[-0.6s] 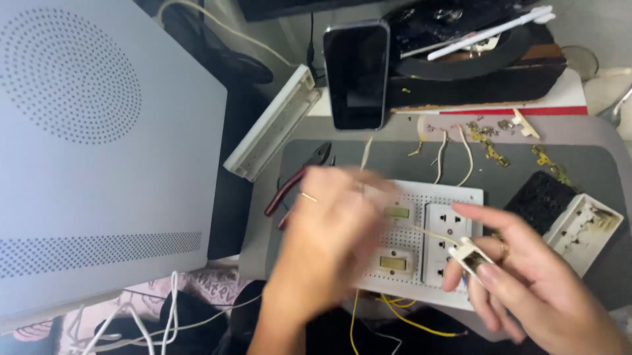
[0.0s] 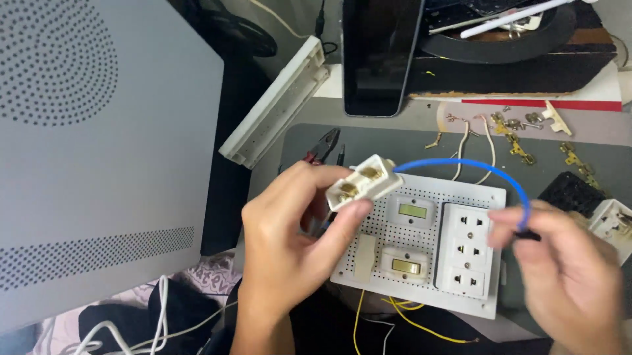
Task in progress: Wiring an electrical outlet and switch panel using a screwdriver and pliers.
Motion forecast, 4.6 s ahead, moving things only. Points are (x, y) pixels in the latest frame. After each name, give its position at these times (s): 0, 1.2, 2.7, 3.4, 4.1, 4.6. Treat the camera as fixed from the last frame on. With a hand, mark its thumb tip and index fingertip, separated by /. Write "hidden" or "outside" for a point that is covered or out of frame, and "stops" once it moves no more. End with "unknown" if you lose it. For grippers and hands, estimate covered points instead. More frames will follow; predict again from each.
white fuse holder with blue wire: (363, 183) (344, 166) (316, 197) (343, 213) (455, 230) (503, 236)
white switch and outlet panel: (420, 243) (420, 243) (420, 243) (442, 244) (477, 261) (489, 262)
left hand: (363, 197)/(353, 188) (317, 194)/(295, 201) (312, 211)/(292, 216) (345, 233)/(326, 225) (455, 240)/(441, 226) (505, 239)/(487, 221)
right hand: (521, 238)/(500, 216) (434, 178)/(416, 168) (383, 192)/(378, 173) (422, 171)/(410, 180) (505, 209)/(496, 200) (514, 238)/(522, 211)

